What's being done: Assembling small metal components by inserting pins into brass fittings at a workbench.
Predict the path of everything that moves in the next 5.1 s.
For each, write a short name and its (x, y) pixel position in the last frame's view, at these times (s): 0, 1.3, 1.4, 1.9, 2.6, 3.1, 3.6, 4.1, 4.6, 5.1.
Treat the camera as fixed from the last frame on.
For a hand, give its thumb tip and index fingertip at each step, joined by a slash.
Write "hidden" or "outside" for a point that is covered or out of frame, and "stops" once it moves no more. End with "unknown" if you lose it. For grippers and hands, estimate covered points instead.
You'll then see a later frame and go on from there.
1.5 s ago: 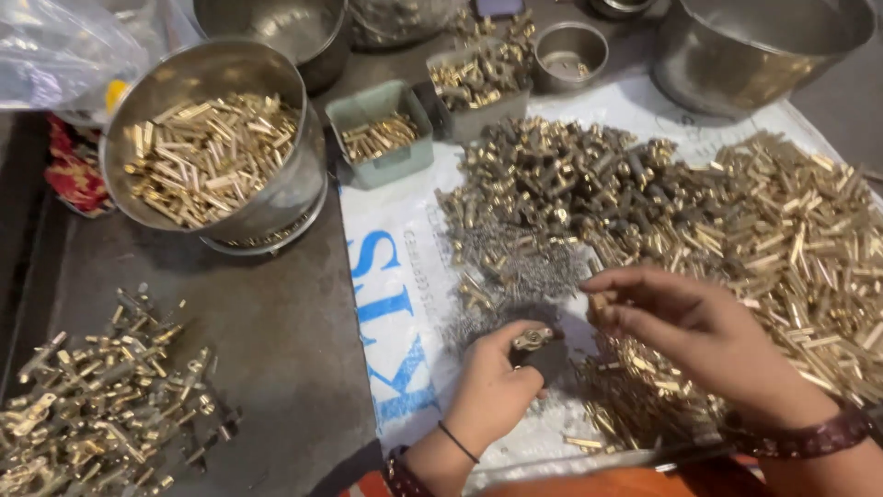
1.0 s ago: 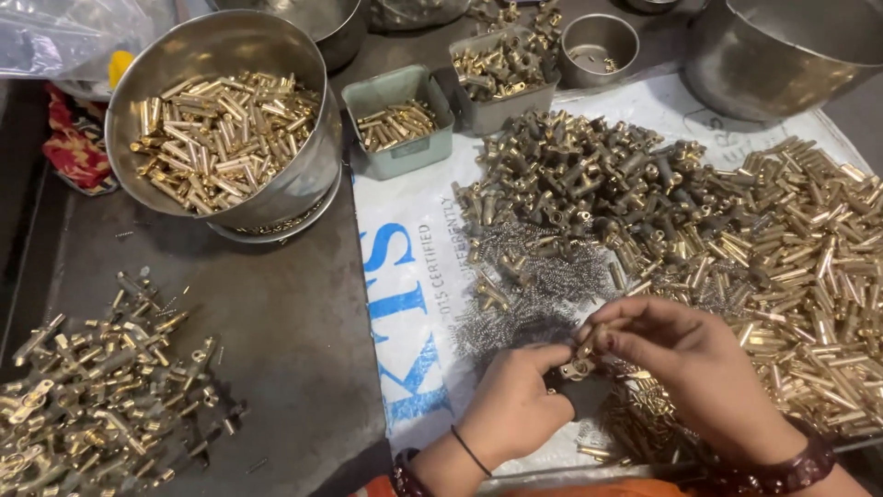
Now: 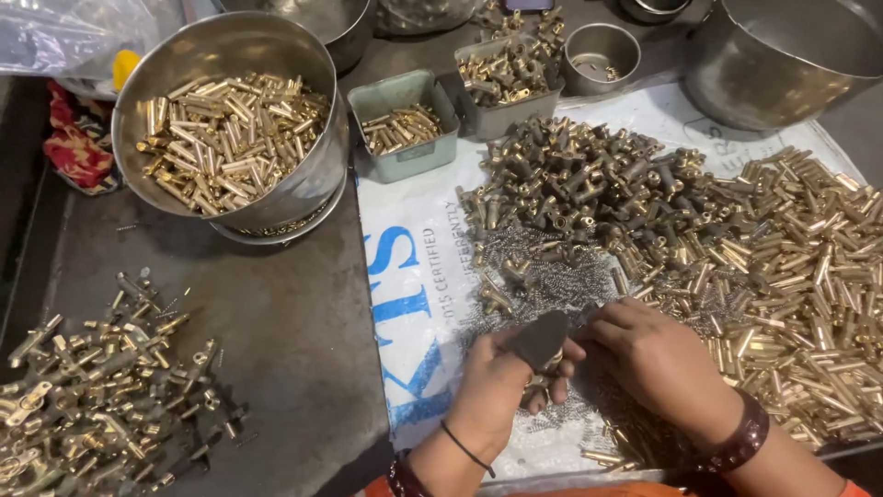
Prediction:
brass T-shaped fitting: hidden hidden hidden (537, 328) (565, 363) (558, 353) (559, 359) (564, 376) (575, 389) (564, 367)
left hand: (538, 324)/(567, 354) (555, 344)/(570, 364) (560, 360)/(567, 358) (563, 350)/(561, 340) (574, 387)/(582, 352) (563, 381)/(568, 343) (567, 384)/(578, 356) (580, 392)/(580, 369) (600, 409)/(598, 384) (579, 389)/(582, 358)
right hand: (597, 353)/(582, 329) (680, 284)/(688, 257) (679, 284)/(684, 264) (623, 318)/(626, 303) (619, 308)/(639, 303) (595, 370)/(593, 353) (624, 364)/(616, 338) (585, 376)/(584, 359) (593, 387)/(600, 370) (622, 342)/(617, 337)

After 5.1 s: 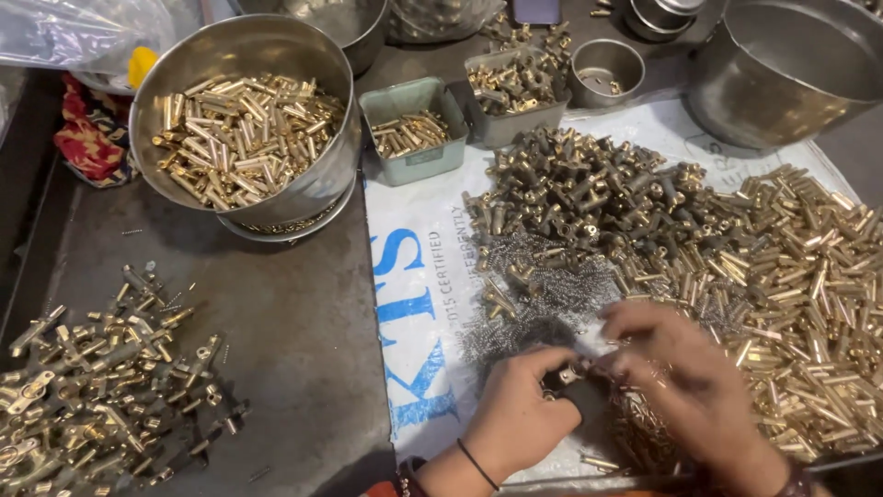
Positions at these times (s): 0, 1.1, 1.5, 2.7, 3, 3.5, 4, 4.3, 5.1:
brass T-shaped fitting: (568, 374) (568, 371) (565, 375) (538, 357) (533, 383) hidden hidden hidden hidden
brass T-shaped fitting: hidden hidden hidden hidden hidden hidden (546, 372) (564, 361) (565, 358)
left hand: (584, 396)/(587, 365) (581, 389)/(574, 361) (571, 398)/(581, 372) (529, 327)/(557, 363) (528, 345)/(554, 355) (550, 345)/(573, 365) (587, 399)/(580, 383) (578, 382)/(582, 350) (571, 379)/(570, 352)
right hand: (628, 350)/(622, 345) (609, 355)/(590, 339) (594, 371)/(584, 347) (595, 338)/(592, 322) (571, 378)/(567, 354) (578, 357)/(582, 345) (572, 278)/(566, 264) (608, 303)/(599, 275) (614, 327)/(615, 309)

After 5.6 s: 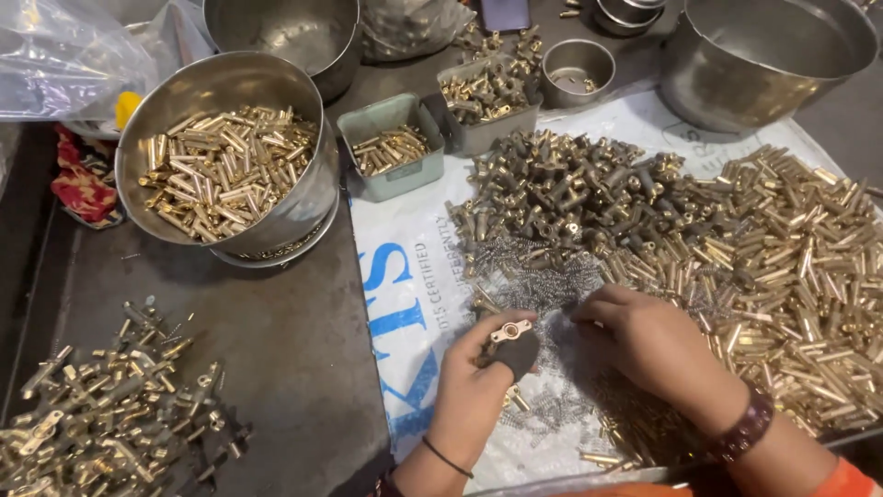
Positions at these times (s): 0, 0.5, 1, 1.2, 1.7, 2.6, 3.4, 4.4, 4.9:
brass T-shaped fitting: (510, 331) (540, 362) (463, 314) (472, 325) (546, 372) (529, 370) (513, 393) (254, 334) (254, 334)
brass T-shaped fitting: hidden hidden hidden hidden hidden hidden hidden (457, 297) (474, 332)
left hand: (523, 355)/(535, 319) (547, 385)/(550, 349) (487, 329)/(488, 311) (496, 337)/(498, 323) (557, 394)/(566, 366) (522, 345)/(545, 371) (511, 347)/(531, 357) (465, 306)/(460, 293) (486, 368)/(505, 337)
right hand: (587, 338)/(574, 313) (567, 364)/(554, 343) (521, 410)/(524, 391) (527, 395)/(534, 377) (578, 350)/(563, 340) (611, 336)/(600, 319) (545, 384)/(544, 364) (635, 339)/(632, 319) (583, 347)/(567, 323)

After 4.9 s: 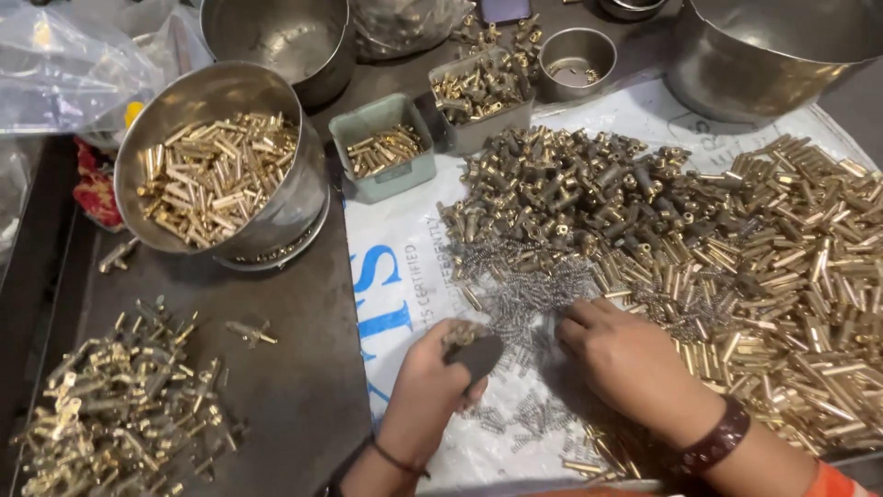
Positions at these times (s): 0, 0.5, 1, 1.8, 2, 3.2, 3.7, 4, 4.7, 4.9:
brass T-shaped fitting: (459, 335) (579, 395) (524, 357) (552, 371) (551, 373) (505, 367) (518, 386) hidden hidden hidden
brass pin: hidden hidden hidden (595, 332) (564, 361) hidden hidden hidden hidden hidden
left hand: (470, 372)/(491, 341) (585, 422)/(596, 385) (552, 382)/(566, 358) (558, 398)/(570, 375) (550, 405)/(560, 373) (486, 320)/(520, 372) (503, 352)/(517, 357) (464, 344)/(480, 323) (554, 344)/(567, 315) (533, 356)/(543, 316)
right hand: (573, 351)/(558, 326) (608, 396)/(599, 375) (656, 273)/(655, 262) (619, 342)/(606, 301) (586, 355)/(574, 340) (583, 358)/(574, 336) (535, 381)/(534, 361) (633, 260)/(641, 250) (597, 317)/(590, 297) (593, 333)/(586, 317)

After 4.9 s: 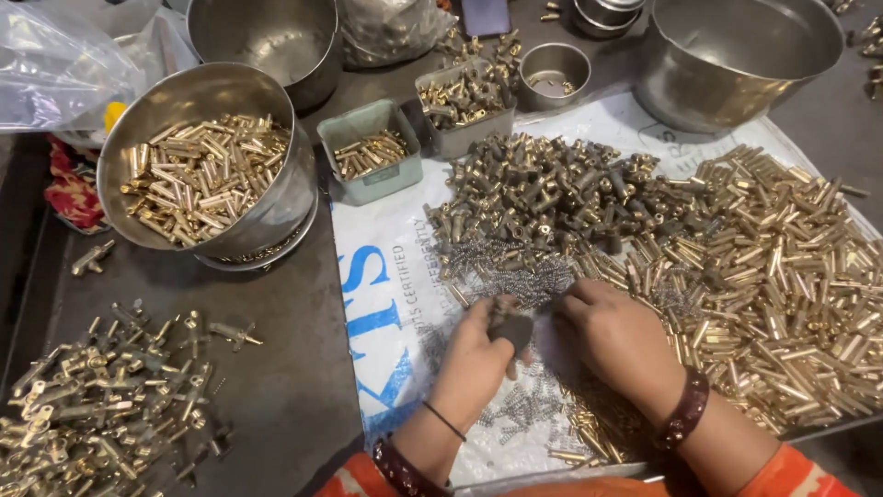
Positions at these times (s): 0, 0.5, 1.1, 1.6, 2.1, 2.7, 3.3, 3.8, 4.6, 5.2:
brass T-shaped fitting: (502, 309) (533, 337) (527, 329) (535, 345) (543, 355) (512, 350) (503, 359) hidden hidden hidden
brass T-shaped fitting: hidden hidden hidden hidden hidden hidden hidden hidden (479, 310) (521, 349)
left hand: (513, 350)/(522, 312) (532, 362)/(542, 325) (542, 351)/(548, 319) (537, 372)/(553, 338) (543, 388)/(560, 361) (512, 338)/(532, 343) (490, 326)/(506, 338) (511, 330)/(520, 353) (499, 328)/(505, 308) (528, 376)/(544, 343)
right hand: (569, 326)/(562, 311) (548, 341)/(545, 321) (622, 267)/(622, 254) (579, 333)/(564, 320) (558, 345)/(552, 334) (566, 313)/(555, 297) (520, 356)/(519, 339) (565, 257)/(568, 242) (561, 330)/(540, 309) (533, 350)/(529, 335)

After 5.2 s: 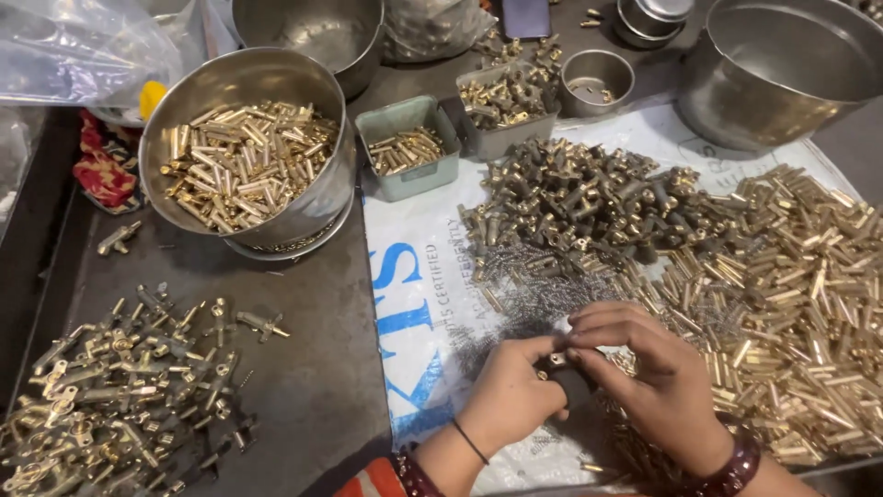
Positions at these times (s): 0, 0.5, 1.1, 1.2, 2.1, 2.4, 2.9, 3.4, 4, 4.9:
brass T-shaped fitting: (557, 359) (553, 347) (556, 361) (558, 355) (556, 372) (538, 369) (542, 377) (548, 379) hidden hidden
brass T-shaped fitting: hidden hidden hidden hidden hidden hidden hidden hidden (542, 333) (555, 353)
left hand: (565, 386)/(582, 354) (575, 367)/(583, 348) (555, 385)/(564, 356) (553, 390)/(562, 351) (555, 359)/(568, 371) (540, 343)/(554, 363) (537, 343)/(557, 367) (545, 349)/(568, 365) (561, 369)/(567, 340) (574, 370)/(568, 355)
right hand: (578, 361)/(575, 345) (651, 288)/(651, 278) (600, 345)/(587, 322) (598, 342)/(586, 329) (630, 325)/(619, 311) (624, 344)/(612, 332) (581, 379)/(572, 352) (581, 375)/(580, 353) (608, 329)/(599, 295) (639, 297)/(633, 276)

